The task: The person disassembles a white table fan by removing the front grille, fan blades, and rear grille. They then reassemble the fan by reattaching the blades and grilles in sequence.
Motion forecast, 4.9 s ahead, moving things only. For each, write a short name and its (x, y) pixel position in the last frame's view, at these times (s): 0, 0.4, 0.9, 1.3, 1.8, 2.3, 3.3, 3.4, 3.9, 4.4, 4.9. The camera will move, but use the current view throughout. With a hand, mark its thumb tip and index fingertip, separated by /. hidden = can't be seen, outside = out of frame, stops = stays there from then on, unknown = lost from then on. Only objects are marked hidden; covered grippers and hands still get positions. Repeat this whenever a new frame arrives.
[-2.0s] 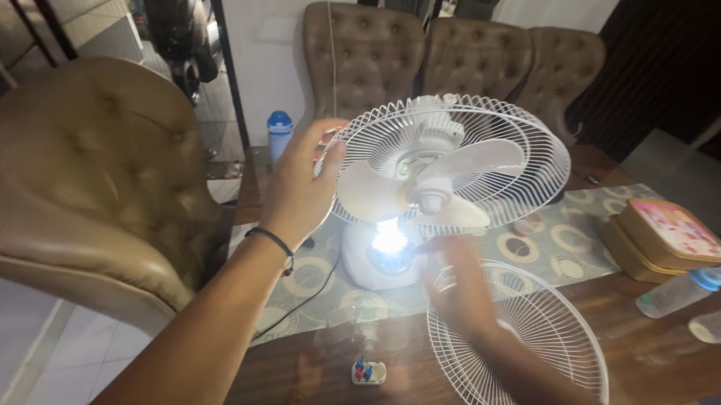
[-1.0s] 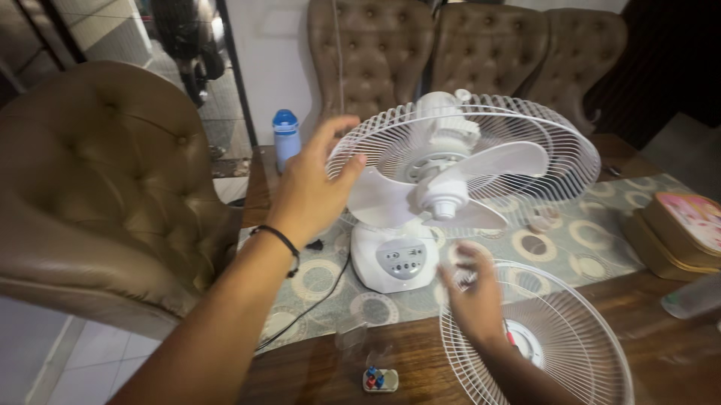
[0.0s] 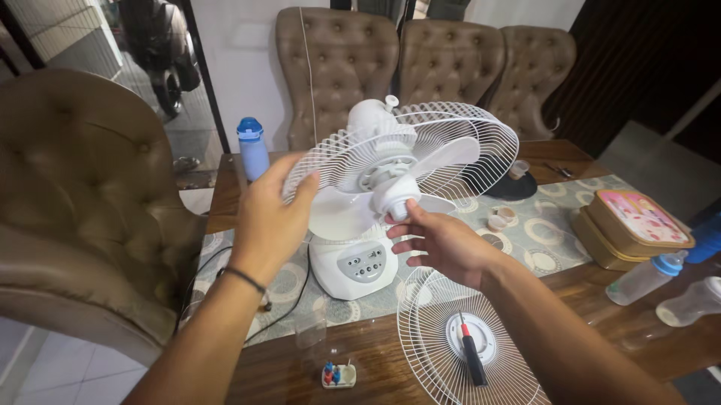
white table fan: (377, 189) (382, 190) (383, 183) (378, 179) (370, 176) (373, 173) (377, 170) (378, 169) (373, 173) (376, 172) (359, 177)
white three-blade fan propeller: (394, 194) (394, 194) (394, 194) (397, 179) (398, 179) (400, 184) (408, 183) (408, 183) (402, 186) (403, 190) (404, 165)
left hand: (316, 173)/(307, 154) (341, 242)/(301, 243) (400, 205)/(384, 228) (389, 186)/(399, 164) (390, 184)/(382, 180) (388, 188)/(388, 172) (397, 191)/(399, 174) (396, 187)/(396, 178) (391, 187)/(389, 182) (386, 198)/(392, 177) (409, 177)/(392, 151)
right hand: (413, 199)/(389, 225) (410, 202)/(378, 223) (408, 200)/(377, 216) (394, 192)/(380, 224) (380, 198)/(399, 220) (381, 208)/(389, 240) (422, 195)/(375, 203) (420, 195)/(373, 211) (412, 205)/(377, 202) (406, 200)/(376, 192) (410, 183)/(382, 203)

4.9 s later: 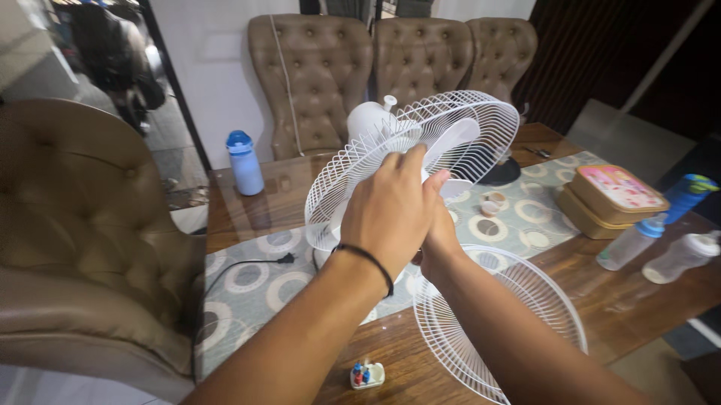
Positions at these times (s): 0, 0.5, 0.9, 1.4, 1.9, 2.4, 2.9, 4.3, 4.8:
white table fan: (385, 180) (396, 175) (376, 157) (350, 158) (355, 161) (366, 176) (376, 179) (386, 188) (376, 183)
white three-blade fan propeller: (430, 163) (421, 154) (390, 130) (360, 127) (365, 135) (363, 135) (376, 135) (392, 146) (376, 137)
white blade lock cap: hidden (432, 169) (401, 136) (359, 130) stops
left hand: (443, 174)/(420, 151) (413, 106)/(402, 118) (388, 93)/(372, 99) (340, 86)/(327, 116) (349, 97)/(334, 131) (350, 83)/(341, 113) (358, 86)/(345, 119) (364, 119)/(352, 159) (342, 101)/(341, 129)
right hand: (431, 180)/(406, 202) (431, 163)/(417, 191) (407, 136)/(397, 161) (409, 169)/(403, 183) (365, 201)/(366, 189) (386, 205)/(380, 196) (393, 206)/(385, 201) (403, 217)/(392, 205) (397, 208)/(389, 200)

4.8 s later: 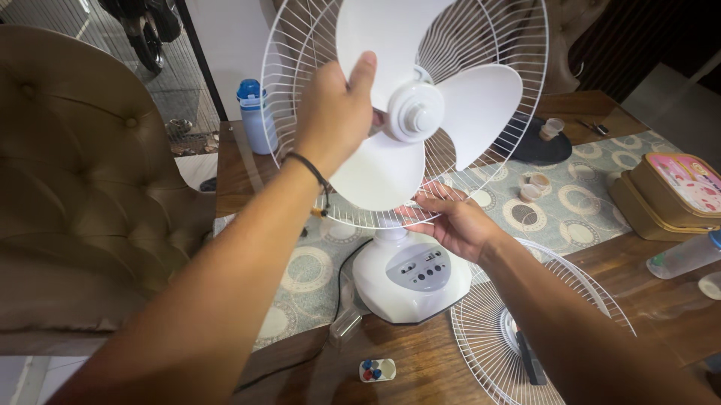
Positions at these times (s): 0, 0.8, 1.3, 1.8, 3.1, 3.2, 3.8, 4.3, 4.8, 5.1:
white table fan: (403, 169) (403, 169) (412, 175) (427, 179) (458, 204) (457, 204) (442, 215) (434, 205) (447, 196) (441, 209)
white three-blade fan propeller: (413, 110) (411, 111) (424, 123) (466, 173) (502, 230) (500, 230) (476, 227) (461, 223) (482, 226) (468, 226)
white blade lock cap: (420, 118) (420, 118) (420, 118) (420, 118) hidden hidden (470, 266) (465, 248) stops
left hand: (373, 56)/(368, 95) (374, 53)/(367, 94) (404, 57)/(381, 101) (472, 126)/(440, 155) (491, 237)/(477, 230) (492, 238)/(477, 232) (461, 233)/(454, 232) (442, 243)/(452, 236) (458, 248)/(471, 244) (469, 225)/(456, 225)
right hand: (424, 198)/(415, 186) (422, 201)/(413, 189) (426, 207)/(417, 198) (428, 240)/(416, 254) (452, 271)/(475, 283) (452, 270)/(470, 283) (462, 247)/(473, 276) (447, 260)/(480, 268) (456, 243)/(459, 277) (447, 266)/(473, 288)

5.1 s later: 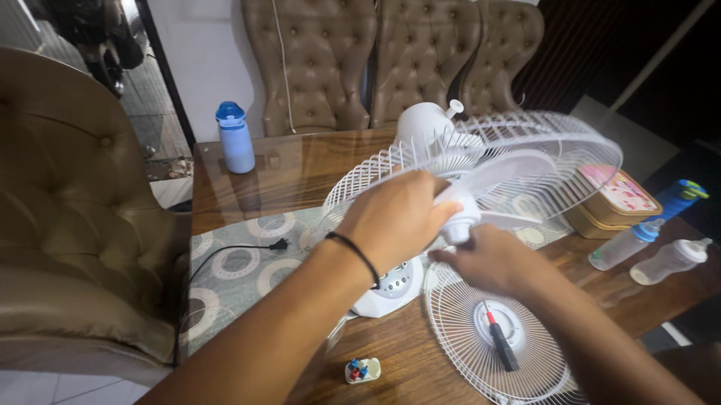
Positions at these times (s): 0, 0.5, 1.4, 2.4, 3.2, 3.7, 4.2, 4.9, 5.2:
white table fan: (434, 197) (420, 206) (426, 218) (376, 197) (402, 180) (431, 189) (436, 179) (436, 161) (444, 128)
white three-blade fan propeller: (460, 205) (450, 199) (450, 224) (378, 197) (399, 180) (434, 171) (468, 174) (470, 143) (498, 83)
white blade lock cap: (457, 232) (437, 212) hidden (359, 189) (415, 187) (443, 186) stops
left hand: (462, 202)/(450, 205) (465, 195)/(448, 171) (380, 184)/(371, 201) (372, 187)/(349, 193) (344, 174)/(356, 189) (345, 176)/(331, 195) (400, 246)/(378, 213) (438, 182)/(422, 160) (435, 147)/(415, 122)
right hand: (440, 248)/(462, 267) (469, 224)/(471, 209) (481, 239)/(459, 199) (403, 198)/(426, 152) (447, 189)/(432, 157) (502, 114)/(489, 104) (488, 157)/(490, 155) (478, 156)/(488, 137) (522, 77)/(524, 67)

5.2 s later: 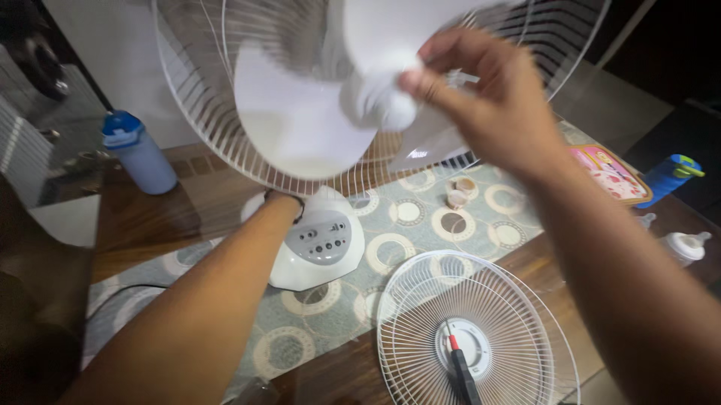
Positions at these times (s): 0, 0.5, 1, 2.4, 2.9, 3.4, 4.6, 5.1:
white table fan: (344, 146) (346, 114) (388, 133) (388, 155) (346, 170) (320, 194) (345, 244) (316, 234)
white three-blade fan propeller: (377, 90) outside outside (583, 11) (402, 157) (361, 199) (370, 223) (386, 195)
white blade lock cap: (391, 109) (391, 109) (391, 109) (391, 109) (391, 109) hidden (398, 249) hidden
left hand: (353, 164)/(329, 133) (352, 131)/(303, 70) (387, 194)/(370, 124) (387, 193)/(336, 135) (342, 189)/(310, 169) (318, 212)/(303, 198) (422, 290)/(325, 235) (413, 198)/(404, 184)
right hand: (403, 80)/(413, 63) outside outside outside (424, 154)/(408, 125) (373, 208)/(427, 190) (391, 249)/(397, 254) (392, 220)/(392, 233)

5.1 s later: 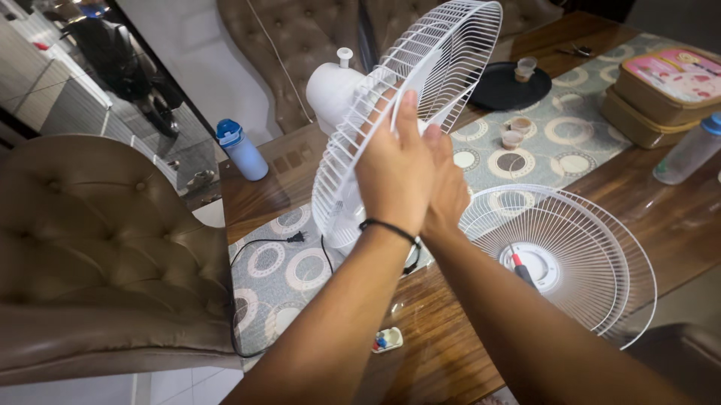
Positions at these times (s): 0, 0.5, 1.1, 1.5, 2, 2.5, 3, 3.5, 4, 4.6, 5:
white table fan: (366, 146) (367, 147) (362, 141) (361, 140) (363, 138) (355, 137) (370, 144) (359, 136) (359, 136) (376, 160) (363, 162)
white three-blade fan propeller: (415, 118) (437, 118) (426, 116) (432, 110) (420, 128) (405, 124) (423, 131) (404, 128) (404, 134) (390, 156) (384, 159)
white blade lock cap: hidden hidden hidden hidden hidden (418, 141) (415, 141) (412, 141) (412, 145) (404, 167) (395, 175)
left hand: (411, 93)/(412, 94) (421, 123)/(420, 98) (392, 125)/(389, 94) (404, 130)/(402, 94) (392, 129)/(390, 102) (375, 134)/(379, 109) (391, 135)/(393, 108) (367, 125)/(366, 100) (371, 128)/(371, 108) (334, 149)/(340, 131) (319, 168)/(326, 157)
right hand: (419, 132)/(427, 150) (423, 155)/(434, 161) (424, 141)/(435, 152) (415, 150)/(427, 149) (416, 144)/(434, 155) (435, 118)/(428, 152) (432, 140)/(436, 160) (418, 144)/(431, 160) (422, 148)/(429, 167) (409, 165)/(419, 182) (405, 172)/(404, 193)

